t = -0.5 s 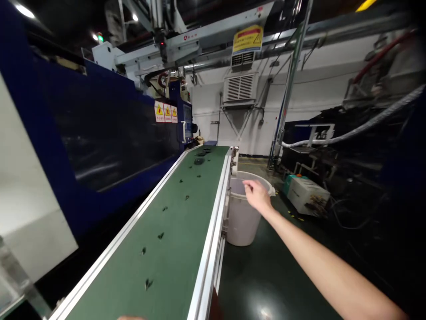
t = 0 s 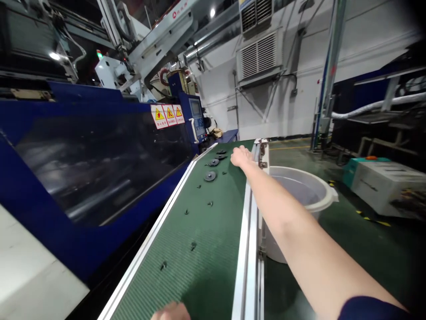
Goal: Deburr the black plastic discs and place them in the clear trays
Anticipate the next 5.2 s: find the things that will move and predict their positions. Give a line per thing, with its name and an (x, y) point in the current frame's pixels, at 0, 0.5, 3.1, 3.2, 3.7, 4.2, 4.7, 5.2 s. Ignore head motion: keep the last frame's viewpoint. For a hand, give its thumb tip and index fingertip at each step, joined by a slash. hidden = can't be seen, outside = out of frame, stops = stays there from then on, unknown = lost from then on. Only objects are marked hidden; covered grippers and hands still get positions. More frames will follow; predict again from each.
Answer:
right hand: (232, 156)/(235, 153) (217, 151)/(222, 149) unknown

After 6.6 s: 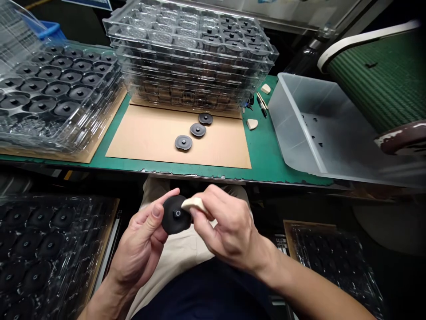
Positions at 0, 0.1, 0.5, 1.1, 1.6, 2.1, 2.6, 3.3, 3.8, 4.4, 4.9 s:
black plastic disc: (176, 215) (174, 209) (171, 211) (168, 221) (158, 207) (162, 204) (157, 209) (166, 234) (157, 205) (158, 199) (163, 230)
cream wedge-shaped deburring pad: (194, 205) (194, 211) (192, 205) (178, 208) (176, 215) (178, 194) (171, 202) (161, 228) (172, 195) (172, 208) (161, 218)
left hand: (159, 202)/(172, 190) (157, 202)/(168, 188) (154, 202)/(169, 187) (152, 205)/(170, 195) (145, 201)/(159, 186) (147, 198)/(160, 187) (142, 200)/(156, 189) (158, 205)/(173, 211) (146, 203)/(153, 186) (152, 207)/(149, 185) (154, 206)/(167, 207)
right hand: (196, 217)/(202, 222) (196, 217)/(203, 224) (196, 215)/(192, 212) (183, 222)/(177, 213) (179, 214)/(182, 218) (172, 206)/(176, 208) (172, 209)/(177, 211) (173, 219)/(159, 217) (172, 201)/(181, 207) (171, 204)/(183, 212) (171, 217)/(161, 211)

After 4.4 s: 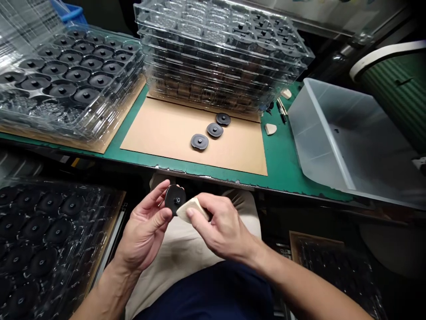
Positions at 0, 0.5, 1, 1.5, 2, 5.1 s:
black plastic disc: (176, 199) (180, 232) (174, 197) (178, 205) (179, 212) hidden
black plastic disc: (199, 141) (199, 141) (199, 141) (199, 141) (199, 141) (195, 154)
cream wedge-shaped deburring pad: (191, 210) (181, 219) (194, 202) (195, 199) (189, 198) hidden
left hand: (171, 207)/(166, 183) (172, 205)/(185, 208) (169, 208)/(164, 182) (171, 203)/(174, 188) (172, 214)/(172, 187) (211, 157)/(204, 143)
right hand: (192, 206)/(202, 215) (193, 220)/(181, 212) (192, 203)/(203, 213) (194, 208)/(198, 210) (192, 203)/(191, 201) unknown

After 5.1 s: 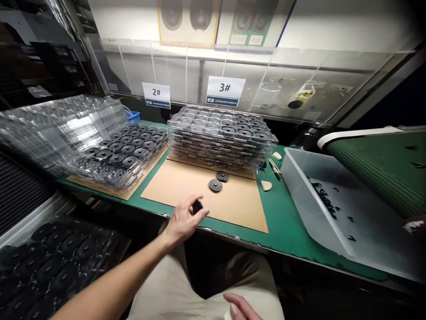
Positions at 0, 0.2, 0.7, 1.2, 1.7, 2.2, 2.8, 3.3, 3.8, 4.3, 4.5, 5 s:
black plastic disc: (196, 207) (194, 274) (187, 272) (195, 260) (192, 261) (191, 267) (194, 271) (193, 267) (194, 273) (188, 260) (186, 264) (184, 252)
cream wedge-shaped deburring pad: hidden hidden (203, 290) (215, 263) (207, 274) (207, 274) (208, 266) (207, 272) (201, 261) (201, 255) (199, 263) (192, 265)
left hand: (208, 211)/(203, 199) (203, 265)/(198, 264) (180, 277)/(187, 251) (191, 269)/(186, 242) (188, 271)/(182, 243) (177, 261)/(186, 246) (182, 257)/(192, 251) (181, 256)/(191, 248) (183, 256)/(198, 253) (176, 247)/(187, 242) (180, 253)/(189, 247) (175, 253)/(177, 235)

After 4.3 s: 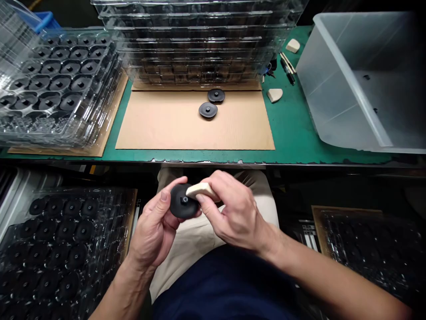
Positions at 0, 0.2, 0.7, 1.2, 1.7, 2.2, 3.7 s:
black plastic disc: (184, 201) (183, 205) (176, 194) (178, 204) (183, 208) (174, 195) (182, 200)
cream wedge-shaped deburring pad: (200, 190) (201, 198) (192, 202) (194, 194) (190, 195) (193, 187) (209, 187)
left hand: (167, 190)/(182, 181) (174, 195)/(187, 185) (166, 197)/(165, 177) (164, 196)/(175, 183) (170, 198)/(180, 187) (166, 204)/(158, 178) (175, 197)/(180, 181)
right hand: (200, 201)/(200, 198) (198, 201)/(201, 206) (189, 197)/(197, 209) (196, 199)/(199, 201) (194, 204)/(195, 201) (194, 191)/(205, 198) (210, 183)/(204, 179)

